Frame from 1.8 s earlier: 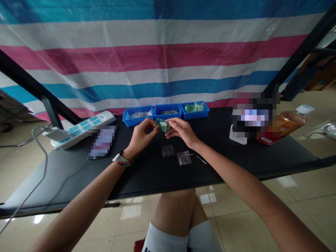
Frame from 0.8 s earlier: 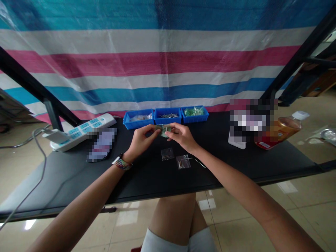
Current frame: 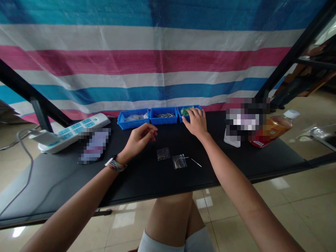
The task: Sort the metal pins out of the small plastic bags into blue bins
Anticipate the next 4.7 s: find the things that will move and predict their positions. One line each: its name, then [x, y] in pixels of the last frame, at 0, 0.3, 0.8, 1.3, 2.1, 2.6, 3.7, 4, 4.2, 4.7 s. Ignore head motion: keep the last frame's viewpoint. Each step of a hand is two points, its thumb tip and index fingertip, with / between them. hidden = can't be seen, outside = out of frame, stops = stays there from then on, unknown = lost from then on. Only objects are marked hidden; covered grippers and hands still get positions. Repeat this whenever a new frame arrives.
small clear plastic bag: [163, 153] [163, 153] [163, 146] [160, 132] [161, 135] [142, 121] hidden hidden hidden hidden
small clear plastic bag: [180, 162] [180, 162] [180, 162] [180, 162] [180, 162] [180, 162] [171, 144] [167, 132] [162, 132] [161, 139]
left hand: [156, 131]/[156, 131] [161, 145]/[165, 142] [163, 150]/[167, 137] [162, 137]/[158, 131] [159, 132]/[159, 137] [142, 122]/[139, 122] [151, 130]/[152, 129] [158, 132]/[160, 134] [162, 135]/[160, 137] [160, 135]/[155, 144]
right hand: [183, 116]/[186, 110] [184, 117]/[181, 108] [176, 125]/[171, 122] [158, 137]/[161, 134] [162, 133]/[162, 132] [166, 151]/[170, 144] [172, 143]/[173, 142] [167, 131]/[169, 127] [163, 132]/[165, 128] [160, 134]/[161, 134]

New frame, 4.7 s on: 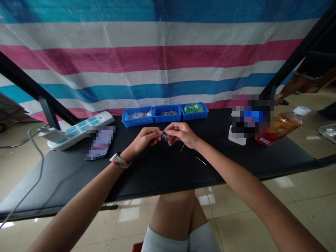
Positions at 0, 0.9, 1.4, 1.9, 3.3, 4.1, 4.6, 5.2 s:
small clear plastic bag: [165, 137] [163, 126] [161, 130] [146, 120] hidden hidden hidden hidden
thin metal pin: [182, 148] [182, 148] [182, 148] [182, 148] [171, 154] [167, 130] stops
left hand: [165, 132]/[159, 142] [163, 130]/[161, 132] [159, 125]/[161, 137] [146, 120]/[146, 121] [150, 125]/[151, 121] [164, 137]/[162, 135] [164, 132]/[161, 132] [164, 132]/[160, 133]
right hand: [164, 132]/[165, 132] [165, 128]/[165, 126] [165, 131]/[164, 132] [179, 133]/[174, 134] [172, 157]/[175, 155] [166, 130]/[170, 130] [163, 132]/[167, 131] [165, 129]/[169, 131]

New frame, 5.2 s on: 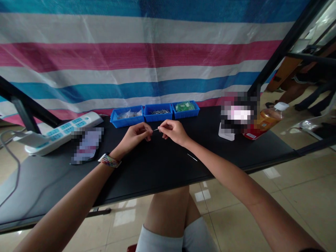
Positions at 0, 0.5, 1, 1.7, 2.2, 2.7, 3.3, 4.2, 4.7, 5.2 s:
thin metal pin: [156, 130] [156, 128] [157, 129] [168, 116] hidden hidden hidden hidden hidden hidden
thin metal pin: [192, 157] [192, 157] [192, 157] [192, 157] [190, 158] [184, 158] [160, 129] [157, 127] [158, 127] [169, 116]
left hand: [155, 131]/[151, 133] [155, 131]/[152, 133] [154, 128]/[154, 137] [160, 138]/[160, 140] [185, 158]/[189, 158] [179, 156]/[182, 154] [156, 131]/[155, 134] [156, 129]/[154, 135] [156, 127]/[156, 136] [141, 121]/[144, 122]
right hand: [156, 128]/[160, 130] [157, 126]/[160, 130] [158, 129]/[162, 128] [169, 119]/[166, 119] [169, 120]/[166, 119] [168, 121]/[165, 121] [163, 124]/[162, 125] [158, 123]/[160, 128] [162, 127]/[163, 126] [168, 116]/[170, 117]

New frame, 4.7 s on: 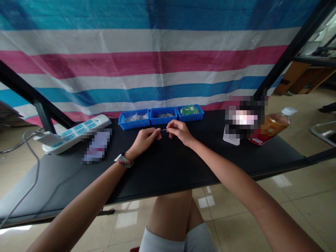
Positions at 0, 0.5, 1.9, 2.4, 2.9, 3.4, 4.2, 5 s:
thin metal pin: [163, 130] [174, 120] hidden hidden hidden hidden hidden hidden
blue plastic bin: [134, 120] [134, 120] [166, 137] [170, 132] [172, 138] [173, 133] [154, 124] [135, 120]
bunch of clear plastic bags: [136, 118] [136, 118] hidden [166, 151] [171, 149] [169, 148] [167, 151] [167, 151]
left hand: [161, 130]/[161, 139] [148, 124]/[150, 125] [169, 129]/[161, 129] [161, 133]/[160, 134] [175, 153]/[166, 140] [176, 158]/[162, 141] [138, 119]/[138, 122] [125, 117]/[124, 122]
right hand: [167, 130]/[168, 129] [173, 119]/[175, 120] [160, 143]/[171, 123] [170, 135]/[166, 128] [171, 142]/[166, 128] [173, 136]/[166, 132] [169, 114]/[161, 126] [173, 126]/[171, 119]

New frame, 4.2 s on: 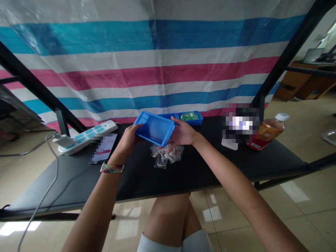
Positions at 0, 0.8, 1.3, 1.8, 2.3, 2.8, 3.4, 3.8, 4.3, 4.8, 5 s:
blue plastic bin: [154, 129] [139, 125] [139, 125] [142, 124] stops
blue plastic bin: [168, 118] [165, 122] [164, 128] [167, 132] [167, 134] [171, 132] [187, 129] [184, 130] [177, 133] [172, 133] [171, 131]
bunch of metal pins: hidden [165, 122] [165, 129] [168, 132] [168, 134] [172, 132] [188, 129] [184, 130] [178, 135] [172, 137] [170, 140]
left hand: [141, 124]/[141, 127] [130, 122]/[129, 127] [129, 123]/[128, 126] [131, 123]/[129, 121] [142, 127]/[137, 124] [138, 128]/[130, 118] [178, 170]/[184, 152] [175, 158]/[173, 153] [176, 161]/[173, 155] [183, 170]/[182, 157] [183, 171]/[181, 159]
right hand: [169, 120]/[162, 131] [173, 131]/[171, 124] [174, 130]/[174, 133] [176, 132]/[179, 131] [176, 134]/[179, 133] [180, 128]/[182, 127] [197, 126]/[199, 124] [193, 126]/[196, 124] [188, 129]/[191, 125] [179, 136]/[184, 128] [179, 137]/[183, 128]

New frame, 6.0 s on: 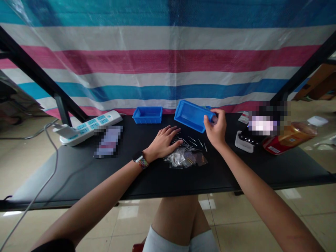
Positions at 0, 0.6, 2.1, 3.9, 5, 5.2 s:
blue plastic bin: [194, 116] [173, 114] stops
blue plastic bin: [202, 113] [202, 113] [202, 113] [209, 125] [204, 126] [206, 125]
bunch of green bags: [202, 112] [202, 112] [202, 112] [209, 123] [197, 139] [199, 143]
left hand: [183, 142]/[182, 130] [183, 142]/[184, 137] [157, 126]/[161, 117] [192, 154]/[193, 144] [187, 135]/[188, 130] [189, 138]/[190, 125]
right hand: [205, 116]/[210, 112] [185, 106]/[185, 109] [178, 120]/[171, 119] [220, 122]/[222, 119] [209, 139]/[206, 128] [213, 138]/[209, 126]

